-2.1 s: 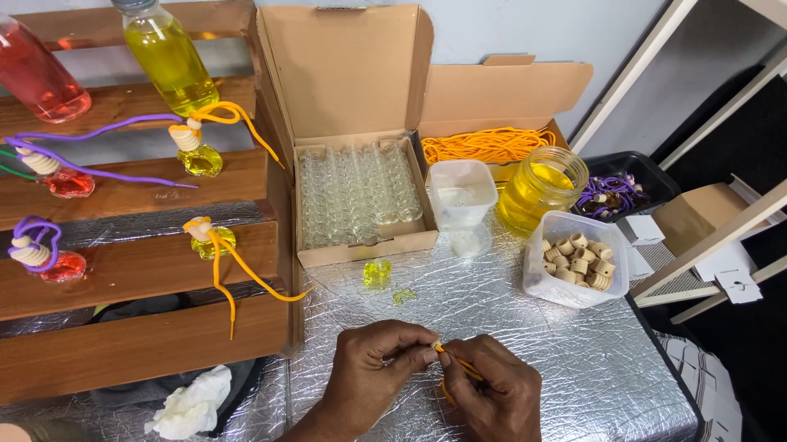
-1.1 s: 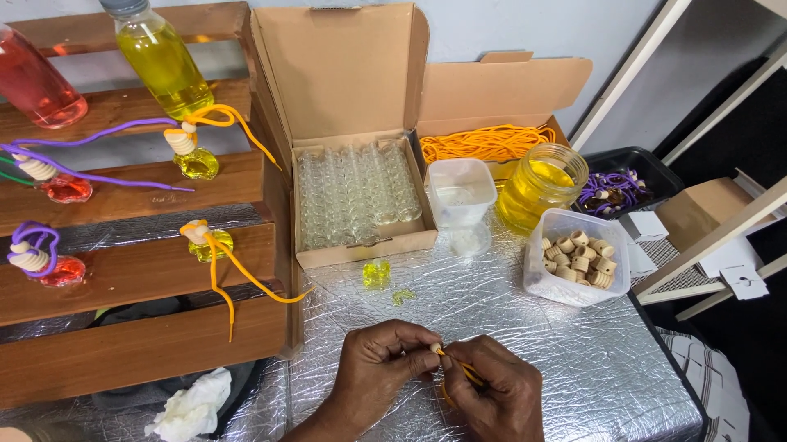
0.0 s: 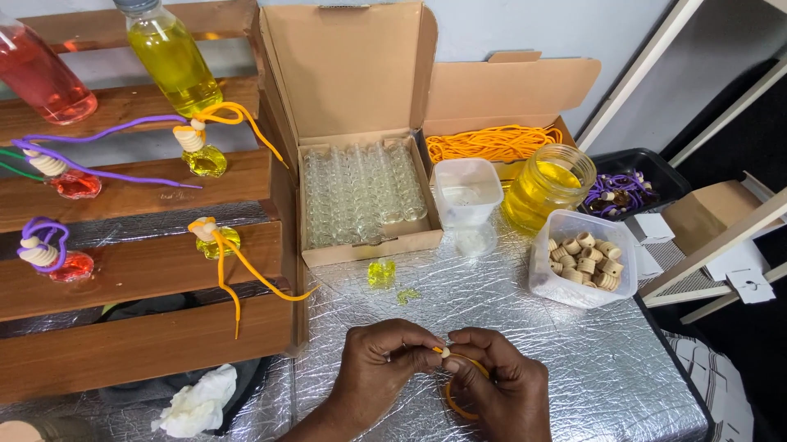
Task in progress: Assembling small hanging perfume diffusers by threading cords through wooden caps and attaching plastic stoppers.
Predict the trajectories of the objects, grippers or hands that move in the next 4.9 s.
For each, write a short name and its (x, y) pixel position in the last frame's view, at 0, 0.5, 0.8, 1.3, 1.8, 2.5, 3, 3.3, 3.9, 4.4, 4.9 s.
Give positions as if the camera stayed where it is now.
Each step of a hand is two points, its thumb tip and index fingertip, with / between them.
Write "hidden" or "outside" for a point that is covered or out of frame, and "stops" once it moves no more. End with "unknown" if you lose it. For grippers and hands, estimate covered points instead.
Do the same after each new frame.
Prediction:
wooden cap with orange cord and bead: (457, 386) (470, 384) (474, 396) (477, 384) (462, 325) (431, 313) (430, 329) (424, 338) (423, 338) (415, 338) (458, 300)
left hand: (445, 359)/(442, 347) (446, 341)/(447, 337) (446, 341)/(449, 342) (449, 308)/(455, 312) (460, 213)/(464, 226) (433, 211)/(440, 226) (427, 197)/(432, 204) (414, 186)/(416, 195) (402, 178)/(409, 185) (393, 172)/(397, 178) (456, 305)/(477, 278)
right hand: (447, 360)/(450, 342) (448, 347)/(440, 328) (452, 349)/(441, 330) (459, 321)/(457, 318) (451, 305)/(449, 299) (432, 317)/(425, 304) (423, 335)/(428, 322) (422, 351)/(411, 320) (425, 346)/(426, 322) (417, 346)/(410, 317) (455, 308)/(461, 281)

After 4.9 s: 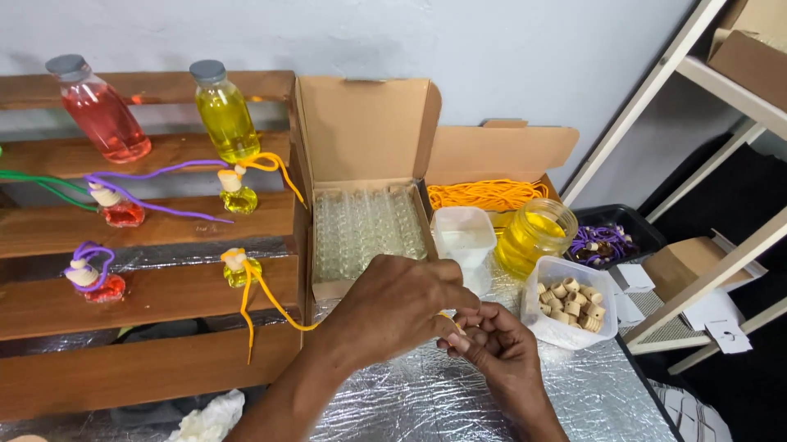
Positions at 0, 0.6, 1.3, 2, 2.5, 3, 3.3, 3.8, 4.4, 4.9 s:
wooden cap with orange cord and bead: (457, 331) (478, 317) (469, 324) (477, 329) (477, 327) (470, 316) (470, 318) (473, 317) (476, 325) (468, 346)
left hand: (456, 335)/(475, 311) (454, 319)/(462, 322) (456, 319)/(483, 312) (446, 307)/(480, 314) (436, 305)/(442, 321) (440, 300)/(458, 304) (451, 312)/(463, 310) (463, 319)/(463, 313) (463, 317)/(465, 315) (424, 294)/(429, 304)
right hand: (454, 340)/(459, 315) (480, 323)/(490, 293) (472, 336)/(466, 316) (475, 339)/(476, 331) (494, 326)/(479, 335) (463, 332)/(473, 300) (470, 326)/(479, 315) (477, 324)/(481, 322) (471, 332)/(475, 322) (469, 333)/(458, 330)

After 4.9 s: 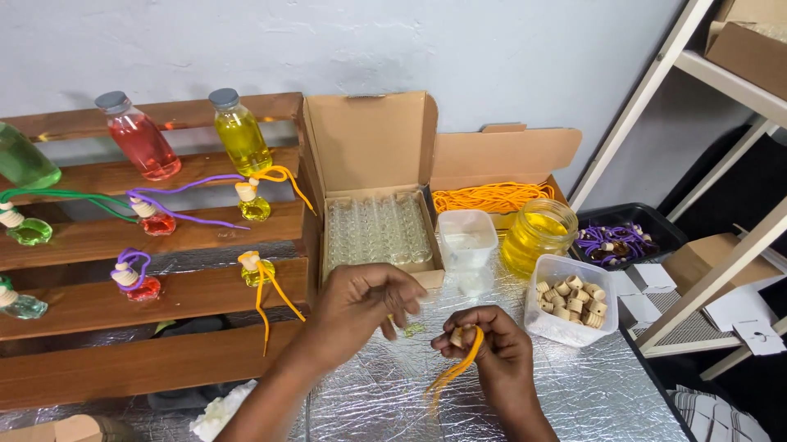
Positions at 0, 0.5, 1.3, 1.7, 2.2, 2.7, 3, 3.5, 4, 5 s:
wooden cap with orange cord and bead: (464, 340) (443, 335) (337, 289) (335, 298) (355, 299) (350, 301) (362, 302) (345, 292) (342, 289) (379, 289)
left hand: (414, 288)/(421, 299) (396, 319)/(386, 290) (404, 325)/(398, 311) (406, 329)/(405, 306) (409, 332)/(405, 324) (413, 337)/(416, 314) (419, 338)/(407, 337) (417, 337)/(413, 326) (403, 327)/(406, 304) (411, 330)/(408, 315)
right hand: (463, 328)/(455, 326) (454, 330)/(446, 323) (400, 304)/(388, 294) (404, 311)/(384, 305) (406, 315)/(399, 306) (414, 317)/(396, 313) (405, 329)/(415, 320) (409, 325)/(393, 288) (397, 322)/(394, 287) (434, 306)/(424, 291)

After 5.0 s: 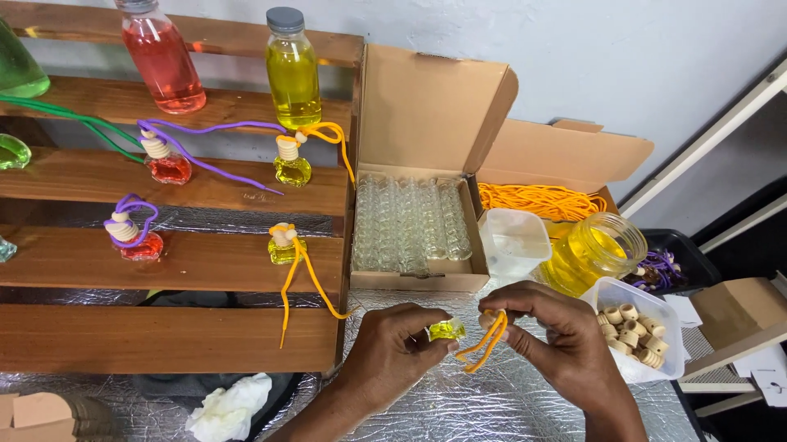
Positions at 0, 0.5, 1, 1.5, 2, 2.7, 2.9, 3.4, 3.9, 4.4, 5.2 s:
wooden cap with orange cord and bead: (492, 322) (511, 353) (467, 367) stops
small glass bottle of yellow perfume: (445, 330) (446, 323) (447, 331) (441, 328) (451, 319) (449, 330) (448, 332) (470, 310) (473, 309) (481, 302) (439, 317)
left hand: (454, 345)/(452, 327) (456, 338)/(446, 327) (456, 340)/(454, 342) (452, 338)/(451, 326) (458, 352)/(448, 281) (406, 298)/(420, 269) (404, 296)/(420, 270) (407, 297)/(432, 284) (408, 299)/(432, 288) (411, 299)/(429, 281) (451, 337)/(444, 290)
right hand: (499, 328)/(486, 306) (516, 362)/(501, 323) (447, 357)/(449, 306) (441, 348)/(451, 306) (442, 339)/(464, 295) (436, 345)/(459, 304) (440, 336)/(454, 329) (455, 323)/(490, 285) (459, 322)/(492, 282) (468, 314)/(501, 275) (463, 334)/(500, 261)

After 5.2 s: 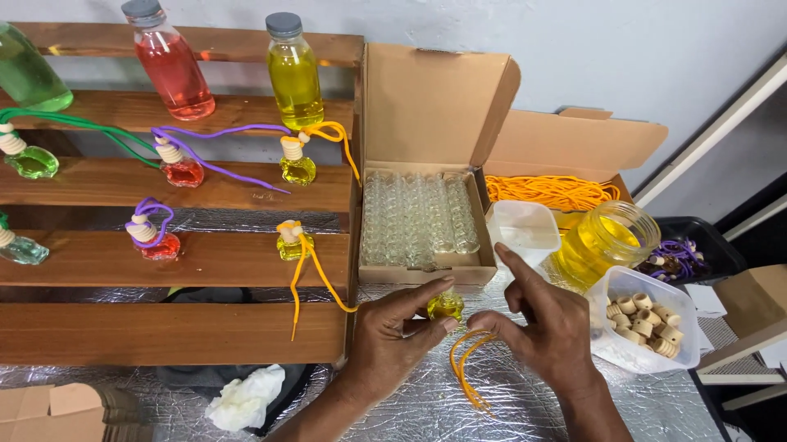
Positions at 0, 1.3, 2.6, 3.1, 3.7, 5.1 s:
wooden cap with orange cord and bead: (470, 344) (514, 335) (460, 310) (436, 322) (455, 320) (454, 315)
small glass bottle of yellow perfume: (445, 306) (460, 333) (464, 331) (456, 334) (454, 339) (463, 339)
left hand: (457, 325)/(449, 279) (467, 353)/(465, 318) (472, 349)/(469, 320) (467, 346)/(466, 320) (477, 352)/(478, 324) (478, 355)/(479, 327)
right hand: (470, 322)/(505, 249) (501, 343)/(534, 327) (493, 324)/(489, 311) (482, 335)/(467, 324) (471, 344)/(490, 336) (486, 335)/(466, 324)

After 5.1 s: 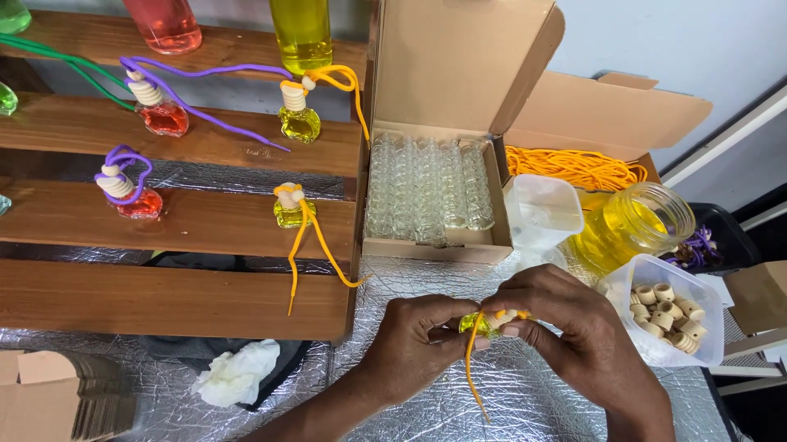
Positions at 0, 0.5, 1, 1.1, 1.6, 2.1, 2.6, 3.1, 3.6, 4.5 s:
right hand: (505, 325)/(482, 310) (502, 340)/(499, 308) (556, 300)/(556, 300) (560, 298)/(568, 288) (515, 335)/(491, 284) (479, 350)/(509, 327) (488, 328)/(503, 323) (492, 334)/(473, 304) (497, 324)/(486, 304) (513, 340)/(485, 305)

